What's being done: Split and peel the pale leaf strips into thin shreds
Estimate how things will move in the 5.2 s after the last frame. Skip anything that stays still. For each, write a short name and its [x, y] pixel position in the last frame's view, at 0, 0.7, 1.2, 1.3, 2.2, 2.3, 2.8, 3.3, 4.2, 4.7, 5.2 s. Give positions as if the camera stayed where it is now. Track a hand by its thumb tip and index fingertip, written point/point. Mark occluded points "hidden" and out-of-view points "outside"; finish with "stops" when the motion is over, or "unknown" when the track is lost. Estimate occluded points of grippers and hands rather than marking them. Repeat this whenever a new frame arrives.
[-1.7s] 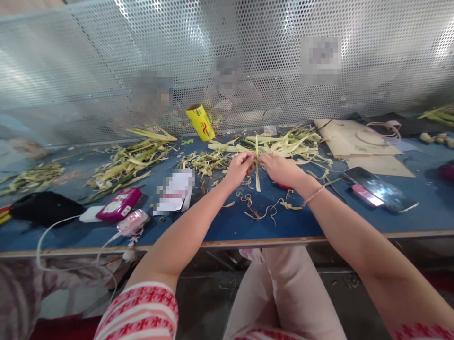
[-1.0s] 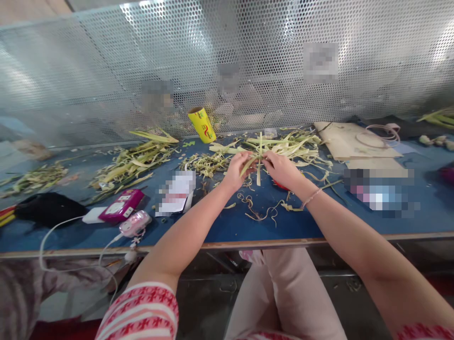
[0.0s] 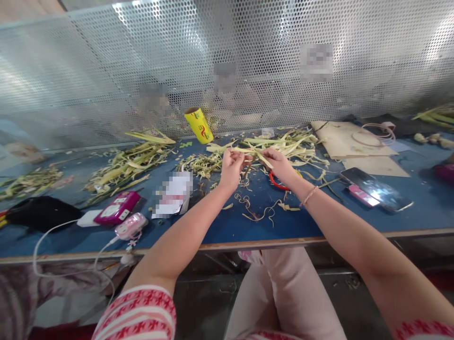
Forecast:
pale green leaf strip bundle: [255, 152] [258, 160] [252, 161] [251, 160] [255, 160] [256, 160] [252, 159] [256, 164] stops
left hand: [248, 153]/[243, 153] [256, 160]/[257, 168] [253, 157]/[246, 167] [253, 157]/[246, 167] [260, 165]/[253, 167] [260, 165]/[254, 167] [252, 161]/[249, 166] [258, 171]/[254, 173] [262, 164]/[259, 172] stops
right hand: [260, 158]/[260, 160] [261, 160]/[259, 161] [258, 169]/[252, 145] [257, 170]/[249, 150] [254, 157]/[260, 161] [259, 153]/[259, 158] [262, 160]/[260, 158] [254, 163]/[255, 163] [260, 158]/[260, 160] [262, 156]/[264, 159] [257, 153]/[251, 157]

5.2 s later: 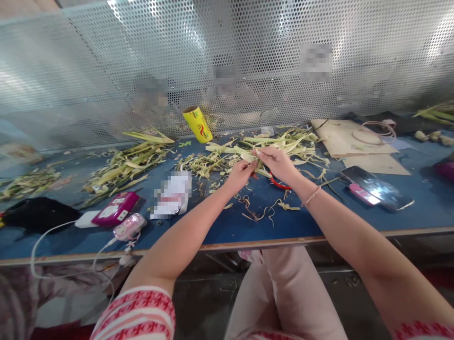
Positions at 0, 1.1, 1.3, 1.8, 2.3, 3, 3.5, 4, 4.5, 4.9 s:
left hand: [259, 161]/[256, 170] [257, 169]/[257, 160] [257, 168]/[258, 160] [258, 166]/[256, 163] [256, 161]/[255, 156] [263, 163]/[255, 158] [264, 169]/[258, 161] [254, 153]/[253, 163] [253, 154]/[250, 165] [241, 149]/[240, 160]

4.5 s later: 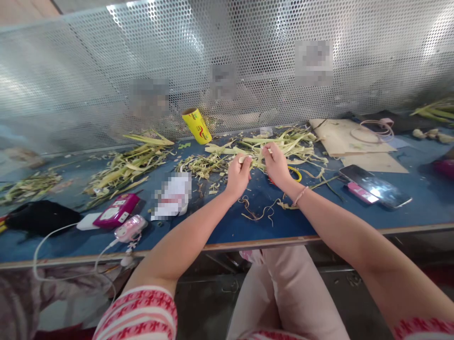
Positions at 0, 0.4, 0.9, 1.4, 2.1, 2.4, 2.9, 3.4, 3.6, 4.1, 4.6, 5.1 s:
left hand: [252, 154]/[249, 165] [240, 149]/[239, 161] [243, 151]/[241, 161] [243, 152]/[242, 161] [250, 154]/[248, 165] [251, 156]/[248, 165] [246, 153]/[246, 163] [254, 157]/[252, 164] [250, 153]/[248, 163] [239, 149]/[241, 160] [248, 151]/[248, 160] [243, 149]/[242, 161]
right hand: [262, 149]/[262, 154] [261, 148]/[260, 152] [261, 146]/[264, 154] [253, 153]/[256, 166] [252, 160]/[254, 163] [255, 162]/[252, 164] [252, 158]/[257, 162] [258, 150]/[264, 156] [255, 149]/[262, 156] stops

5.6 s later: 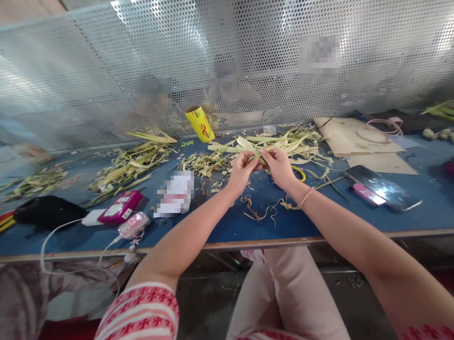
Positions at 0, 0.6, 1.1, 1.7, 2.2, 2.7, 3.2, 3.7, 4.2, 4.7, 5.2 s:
pale green leaf strip bundle: [258, 156] [255, 157] [256, 157] [256, 158] [258, 156] [252, 158] [250, 157] [250, 156] [247, 156] [253, 154] [255, 154]
left hand: [258, 156]/[254, 158] [263, 161]/[259, 162] [262, 162]/[257, 159] [265, 164]/[258, 159] [256, 155]/[259, 156] [247, 149]/[246, 162] [243, 150]/[245, 158] [243, 149]/[245, 158] [241, 147]/[242, 158] [247, 147]/[248, 157] [251, 153]/[247, 152]
right hand: [258, 147]/[262, 155] [256, 152]/[263, 158] [260, 153]/[263, 156] [258, 151]/[263, 156] [263, 150]/[266, 153] [256, 158]/[257, 160] [256, 154]/[259, 158] [256, 151]/[260, 157] [253, 157]/[257, 162] [258, 149]/[263, 153] [261, 151]/[265, 152]

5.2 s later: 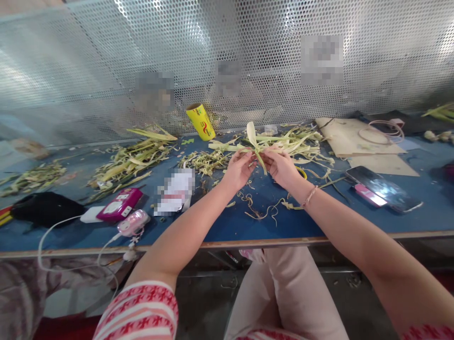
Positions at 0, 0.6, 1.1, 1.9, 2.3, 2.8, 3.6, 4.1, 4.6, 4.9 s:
left hand: [253, 152]/[249, 151] [255, 156]/[253, 151] [256, 162]/[258, 158] [258, 155]/[257, 162] [256, 155]/[257, 161] [251, 149]/[254, 159] [261, 160]/[260, 161] [260, 158]/[259, 166] unknown
right hand: [263, 150]/[268, 152] [258, 157]/[259, 159] [265, 161]/[259, 162] [261, 160]/[262, 165] [262, 161]/[264, 166] [266, 152]/[260, 149] [263, 159]/[260, 163] [262, 161]/[261, 165] [264, 158]/[263, 163] [266, 155]/[264, 155]

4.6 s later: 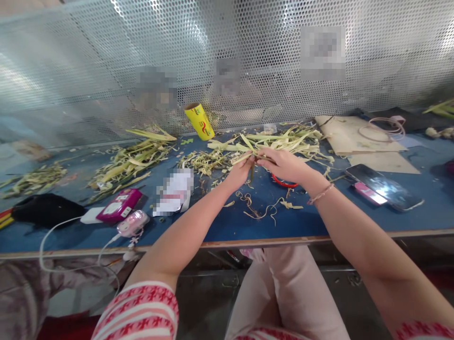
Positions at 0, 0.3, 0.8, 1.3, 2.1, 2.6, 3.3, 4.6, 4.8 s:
right hand: [262, 158]/[262, 162] [265, 154]/[262, 154] [262, 158]/[260, 162] [261, 159]/[259, 162] [261, 157]/[257, 158] [261, 157]/[256, 160] [262, 158]/[260, 163] [257, 163]/[252, 153] [257, 164]/[253, 156]

